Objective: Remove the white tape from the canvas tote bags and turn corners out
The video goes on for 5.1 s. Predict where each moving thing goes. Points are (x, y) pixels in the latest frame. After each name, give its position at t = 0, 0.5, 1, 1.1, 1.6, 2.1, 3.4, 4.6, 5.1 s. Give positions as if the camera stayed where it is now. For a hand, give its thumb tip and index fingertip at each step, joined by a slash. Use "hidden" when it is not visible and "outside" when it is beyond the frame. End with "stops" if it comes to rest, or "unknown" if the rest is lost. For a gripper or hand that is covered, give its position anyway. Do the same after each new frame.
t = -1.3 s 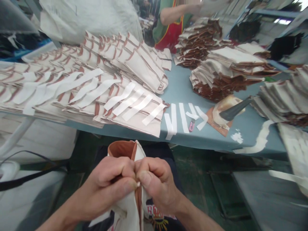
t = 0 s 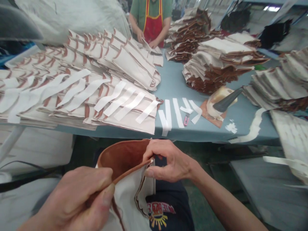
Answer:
cream canvas bag with brown lining: (129, 186) (130, 180) (148, 189) (146, 189) (143, 186) (139, 186) (137, 192) (138, 188) (140, 190)
right hand: (141, 173)/(146, 167) (143, 170)/(150, 168) (141, 171)/(153, 167) (141, 168)/(152, 166) (144, 169)/(151, 172) (144, 163)/(147, 168) (142, 164)/(141, 169) (137, 171)/(139, 171) (138, 173)/(140, 175)

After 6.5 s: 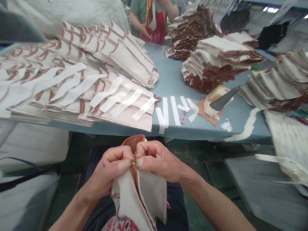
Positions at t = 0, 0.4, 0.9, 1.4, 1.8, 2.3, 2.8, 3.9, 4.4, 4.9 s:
cream canvas bag with brown lining: (139, 183) (139, 187) (131, 179) (140, 182) (137, 185) (144, 189) (145, 188) (149, 182) stops
left hand: (130, 160)/(123, 175) (135, 161)/(113, 178) (97, 155)/(102, 168) (127, 162)/(130, 174) (129, 169)/(128, 186) (130, 172)/(125, 181) (134, 169)/(127, 179) (134, 154)/(132, 155) (137, 159)/(135, 169) (140, 161)/(133, 169)
right hand: (128, 176)/(144, 167) (139, 167)/(140, 169) (151, 164)/(159, 161) (134, 166)/(144, 165) (133, 182)/(142, 170) (127, 180)/(141, 168) (129, 171)/(142, 162) (145, 156)/(150, 160) (144, 156)/(149, 162) (140, 163)/(144, 159)

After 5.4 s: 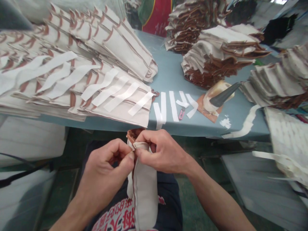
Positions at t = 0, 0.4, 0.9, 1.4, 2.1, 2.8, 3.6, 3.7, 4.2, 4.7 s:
cream canvas bag with brown lining: (143, 178) (143, 176) (142, 172) (141, 171) (140, 172) (138, 174) (129, 176) (129, 177) (129, 175) (113, 150)
left hand: (132, 155)/(128, 164) (130, 152)/(130, 159) (131, 149)/(130, 161) (130, 147)/(130, 158) (130, 150)/(130, 164) (129, 152)/(134, 155) (121, 151)/(120, 166) (123, 151)/(120, 165) (128, 148)/(122, 165) (114, 136)/(116, 148)
right hand: (140, 152)/(143, 154) (139, 149)/(142, 154) (137, 151)/(140, 151) (139, 146)/(140, 149) (137, 149)/(138, 152) (138, 155)/(139, 158) (124, 153)/(141, 158) (119, 149)/(140, 159) (122, 128)/(134, 150) (116, 143)/(125, 149)

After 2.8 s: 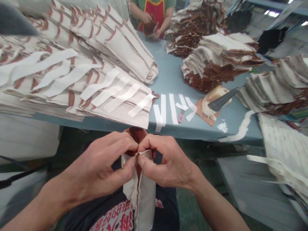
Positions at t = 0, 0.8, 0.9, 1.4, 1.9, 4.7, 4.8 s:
cream canvas bag with brown lining: (141, 180) (132, 182) (131, 183) (132, 181) (114, 153) hidden hidden
left hand: (131, 156)/(136, 159) (123, 155)/(122, 171) (125, 155)/(122, 170) (131, 152)/(123, 169) (116, 139)/(117, 151) unknown
right hand: (141, 159)/(141, 163) (127, 158)/(144, 162) (121, 153)/(143, 163) (127, 133)/(137, 154) (117, 147)/(126, 153) (158, 108)/(156, 111) (158, 108)/(156, 111)

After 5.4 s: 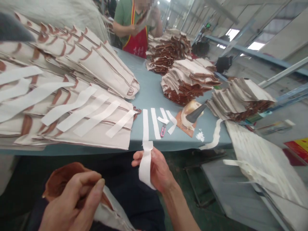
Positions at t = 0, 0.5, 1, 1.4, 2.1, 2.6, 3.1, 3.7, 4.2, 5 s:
cream canvas bag with brown lining: hidden (93, 219) outside (62, 221) outside outside outside (75, 222) (77, 221) (83, 211)
white tape strip: (145, 167) (115, 186) (97, 205) (83, 202) (95, 202) outside outside (97, 202) (95, 200) (97, 199)
right hand: (150, 149)/(141, 152) (116, 185)/(117, 192) (99, 204)/(106, 183) (96, 210)/(84, 207) (96, 196)/(97, 205) (74, 224)/(85, 229) outside (96, 198)/(101, 207) (91, 196)/(98, 204) (87, 197)/(101, 196)

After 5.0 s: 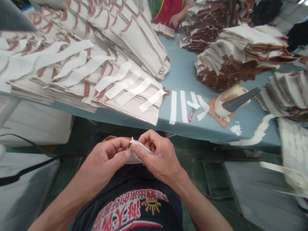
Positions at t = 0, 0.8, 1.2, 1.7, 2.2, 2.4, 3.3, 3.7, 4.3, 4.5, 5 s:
cream canvas bag with brown lining: (130, 154) (128, 161) (127, 171) (127, 175) (130, 175) (132, 176) (128, 174) (132, 167) (137, 172) (135, 171) (141, 170)
white tape strip: (140, 149) (146, 177) (145, 205) (131, 201) (132, 197) (131, 196) (136, 197) (139, 199) (134, 197) (132, 196) (141, 197)
left hand: (133, 151)/(135, 154) (131, 157)/(134, 168) (124, 166)/(130, 182) (113, 160)/(121, 165) (116, 161)/(126, 165) (117, 162)/(129, 165) (120, 168)/(136, 161) (121, 161)/(131, 167) (138, 155)/(117, 162) (128, 153)/(117, 164) (139, 151)/(124, 172)
right hand: (132, 145)/(140, 149) (135, 138)/(144, 152) (118, 190)/(122, 149) (125, 162)/(135, 166) (126, 164)/(133, 167) (127, 162)/(133, 166) (130, 166)/(134, 166) (145, 165)/(143, 170) (134, 172)/(134, 173) (136, 167)/(135, 172) (143, 162)/(143, 165)

